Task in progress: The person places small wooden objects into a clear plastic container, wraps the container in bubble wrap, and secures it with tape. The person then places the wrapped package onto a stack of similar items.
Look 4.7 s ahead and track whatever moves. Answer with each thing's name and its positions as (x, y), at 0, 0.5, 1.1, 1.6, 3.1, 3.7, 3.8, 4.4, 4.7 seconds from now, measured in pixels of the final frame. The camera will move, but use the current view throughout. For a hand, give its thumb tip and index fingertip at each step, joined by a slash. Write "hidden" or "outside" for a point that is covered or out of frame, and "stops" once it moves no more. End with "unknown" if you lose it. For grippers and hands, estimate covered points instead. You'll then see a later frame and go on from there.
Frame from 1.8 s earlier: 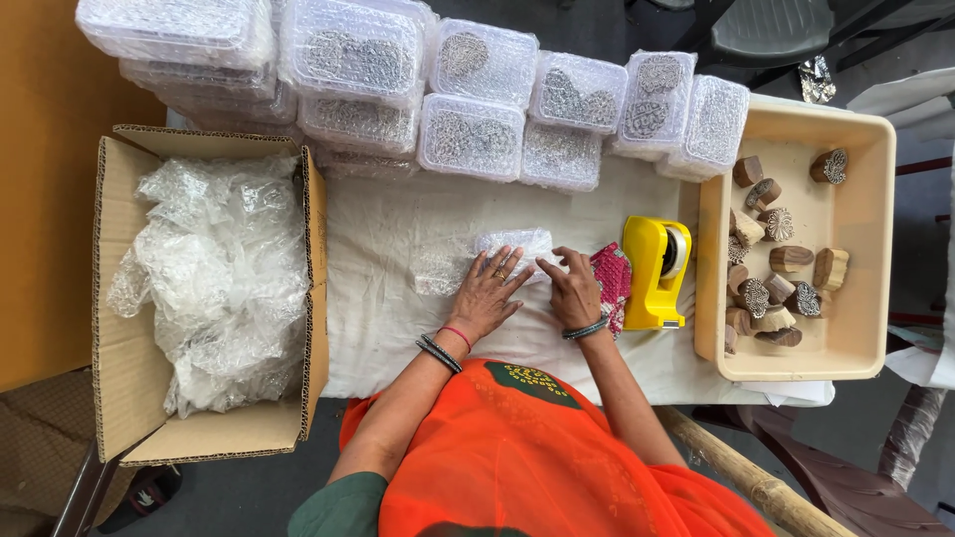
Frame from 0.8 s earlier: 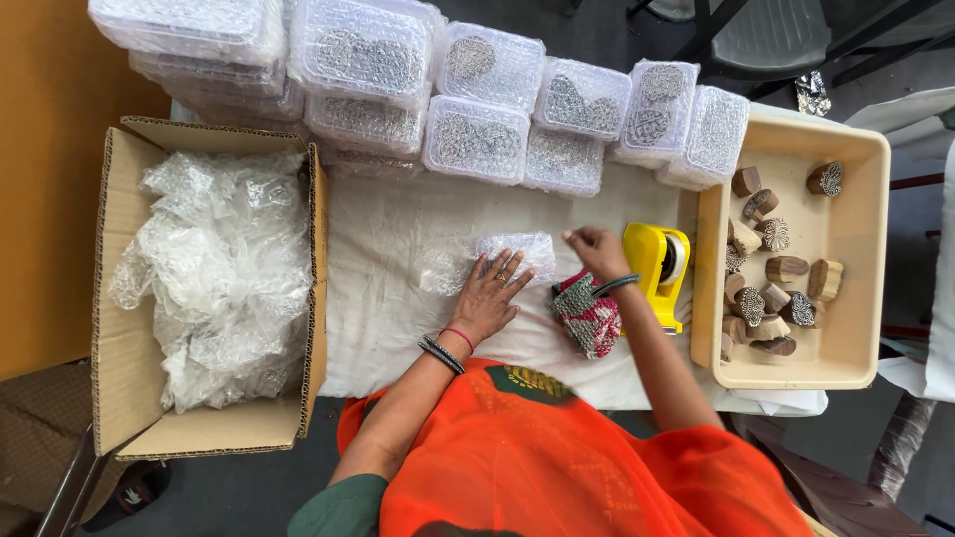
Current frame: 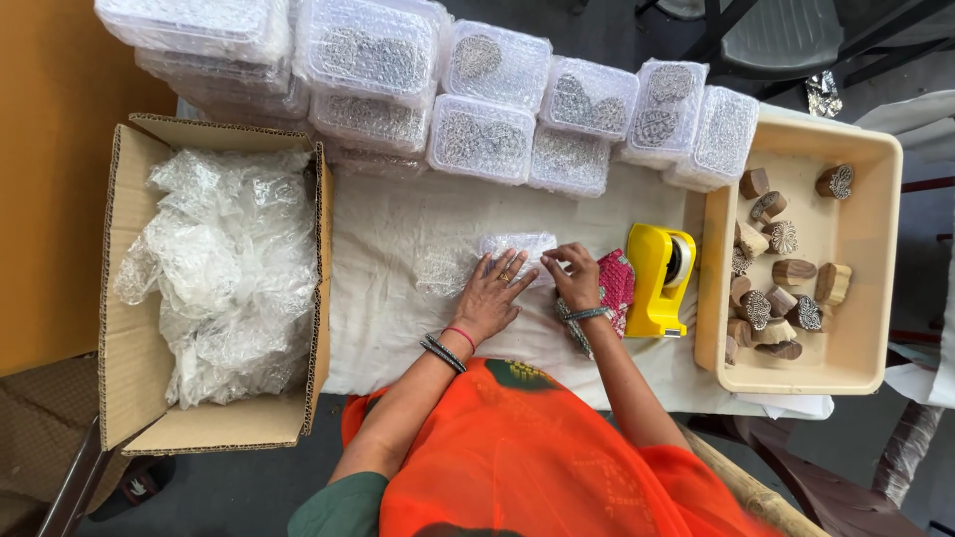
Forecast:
small piece of bubble wrap: (445, 267) (445, 267) (445, 267) (445, 267) (442, 254) (442, 248) (445, 251) (449, 240) (448, 235)
left hand: (518, 308)/(537, 269) (519, 310)/(537, 269) (520, 310)/(533, 277) (494, 301)/(526, 286) (454, 267)/(458, 277) (428, 255)/(438, 256) (433, 269)/(430, 265) (479, 237)/(455, 227) (463, 236)/(435, 227)
right hand: (544, 257)/(546, 253) (536, 245)/(543, 234) (569, 230)/(574, 221) (540, 296)/(537, 284) (484, 290)/(491, 249) (476, 281)/(481, 261) stops

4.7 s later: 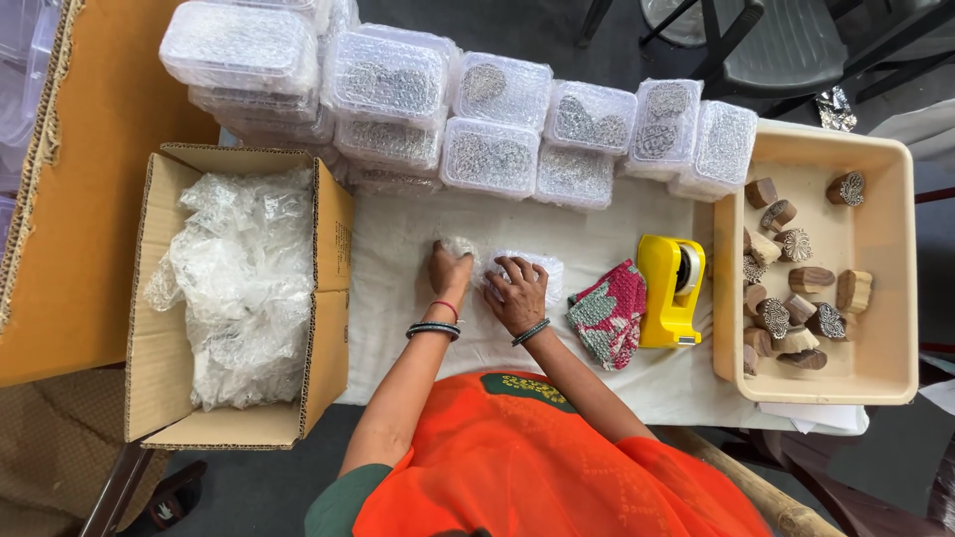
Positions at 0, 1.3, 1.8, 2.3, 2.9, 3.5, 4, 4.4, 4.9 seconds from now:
small piece of bubble wrap: (460, 251) (531, 283) (525, 275) (526, 279) (527, 275) (530, 276) (527, 279) hidden hidden
left hand: (475, 251)/(448, 244) (533, 312)/(514, 271) (532, 339)/(525, 284) (503, 279)/(508, 252) (513, 290)/(513, 256) (513, 294)/(530, 270) (516, 296)/(527, 274) (504, 293)/(523, 278) (500, 298)/(519, 282)
right hand: (487, 290)/(488, 274) (555, 285)/(563, 278) (528, 283)/(542, 262) (536, 279)/(549, 275) (528, 295)/(535, 267) (525, 297)/(534, 267) (532, 297)/(537, 271) (578, 300)/(590, 284) (679, 315)/(678, 315)

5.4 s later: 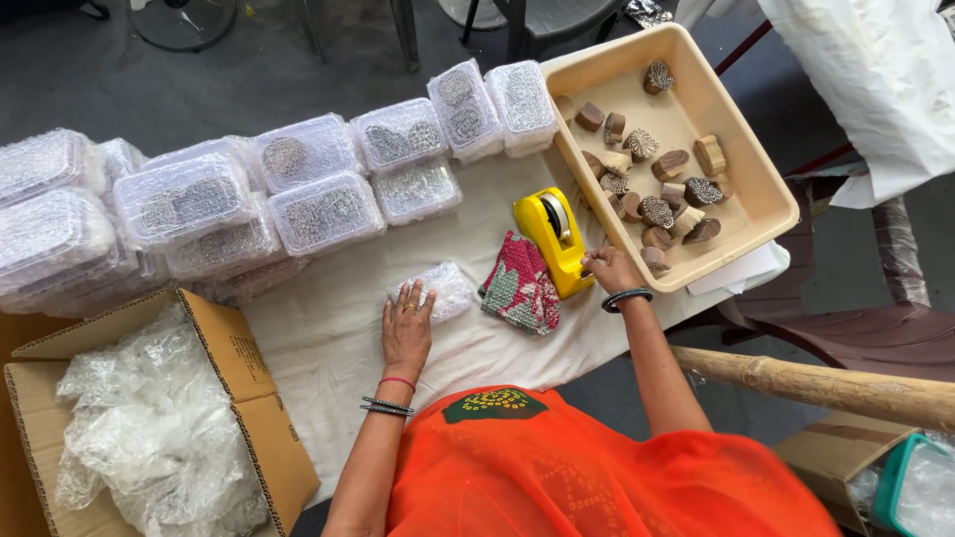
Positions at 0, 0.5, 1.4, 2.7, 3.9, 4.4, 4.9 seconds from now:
right hand: (583, 259)/(585, 259) (601, 288)/(603, 294) (546, 294)/(549, 291) (463, 274)/(488, 260) (588, 255)/(594, 255) (596, 281)/(598, 287) (590, 277)/(595, 286)

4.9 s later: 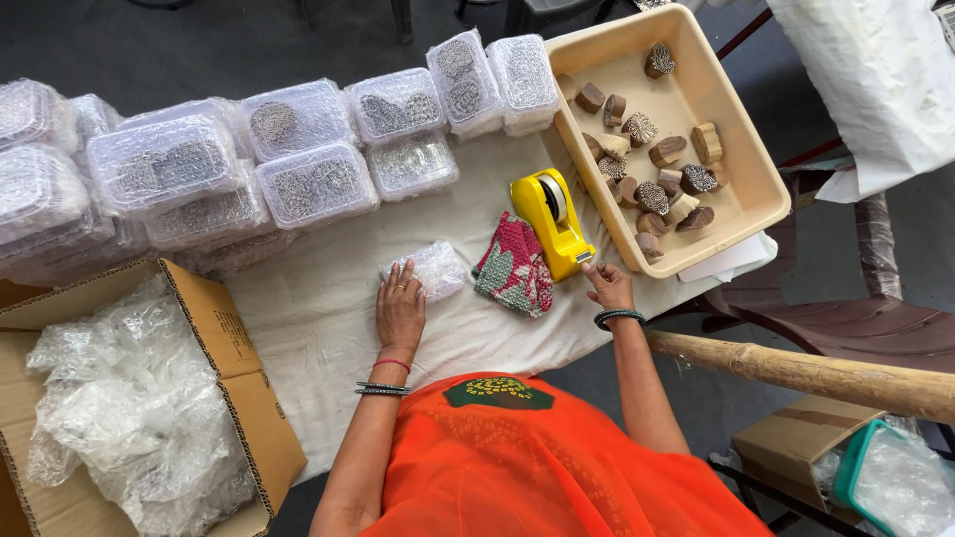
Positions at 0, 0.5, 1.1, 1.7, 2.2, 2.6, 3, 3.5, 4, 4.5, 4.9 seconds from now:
left hand: (424, 293)/(420, 289) (425, 294)/(420, 289) (425, 293)/(420, 288) (423, 293)/(418, 287) (423, 293)/(419, 287) (423, 292)/(417, 287) (423, 290)/(417, 286) (423, 290)/(419, 285) (423, 291)/(413, 273) (426, 292)/(415, 274) (389, 275)/(384, 267)
right hand: (585, 265)/(589, 274) (593, 269)/(591, 274) (612, 295)/(611, 296) (596, 267)/(594, 264) (590, 265)/(593, 268) (584, 265)/(586, 270) (585, 264)/(588, 270) (537, 287)/(547, 295) (428, 284)/(440, 275) (451, 281)/(484, 270) (465, 253)/(472, 243)

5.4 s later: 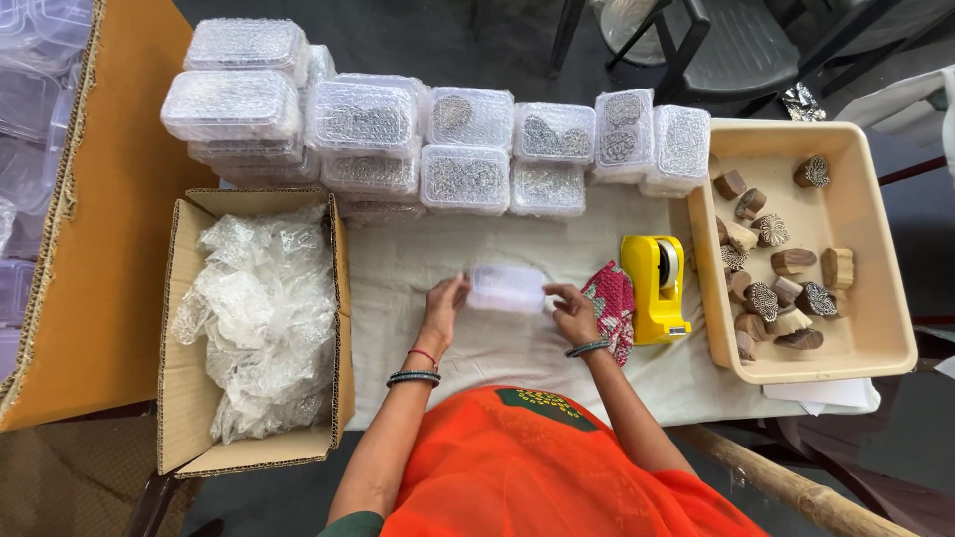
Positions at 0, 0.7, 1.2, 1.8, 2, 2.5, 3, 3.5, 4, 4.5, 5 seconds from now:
clear plastic container in bubble wrap: (506, 289) (502, 310) (489, 313) (492, 306) (491, 304) (517, 273) (546, 185) (548, 185) (537, 190) stops
left hand: (457, 279)/(464, 284) (481, 305)/(467, 282) (476, 301)/(470, 283) (477, 285)/(474, 272) (470, 276)/(475, 272) (471, 257)/(480, 251) (440, 318)/(449, 321) (452, 320)/(461, 325) (525, 232)/(503, 213) (535, 222)/(507, 200) (475, 287)/(473, 279)
right hand: (555, 312)/(547, 288) (529, 317)/(542, 294) (537, 310)/(548, 284) (523, 307)/(524, 287) (521, 309)/(521, 290) (550, 276)/(552, 258) (581, 183)/(581, 180) (581, 183)/(585, 186) (579, 200)/(588, 192) (574, 203)/(583, 188) (545, 211)/(556, 179)

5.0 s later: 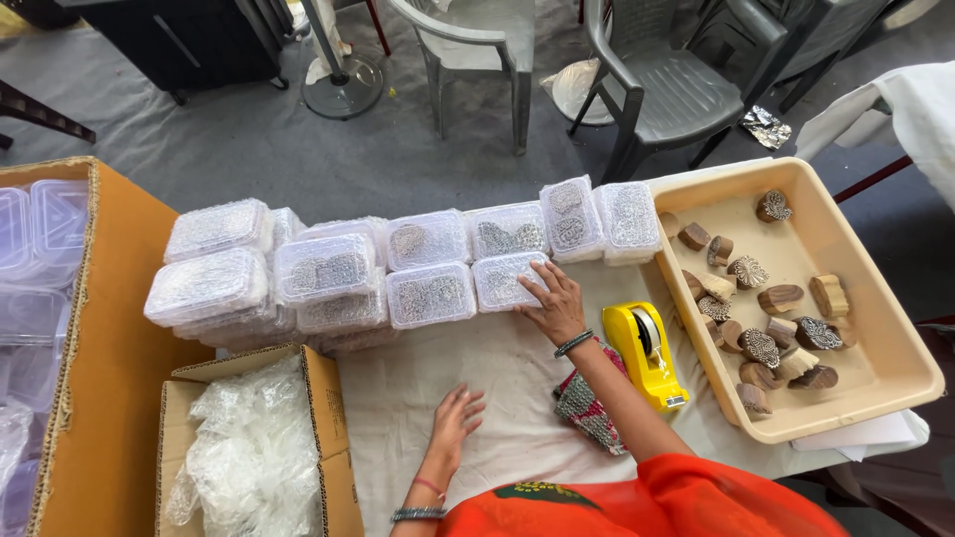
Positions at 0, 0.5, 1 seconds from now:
left hand: (466, 393)/(466, 382) (427, 413)/(438, 408) (420, 411)/(432, 410)
right hand: (516, 307)/(519, 275) (575, 336)/(577, 327) (685, 359)/(692, 368)

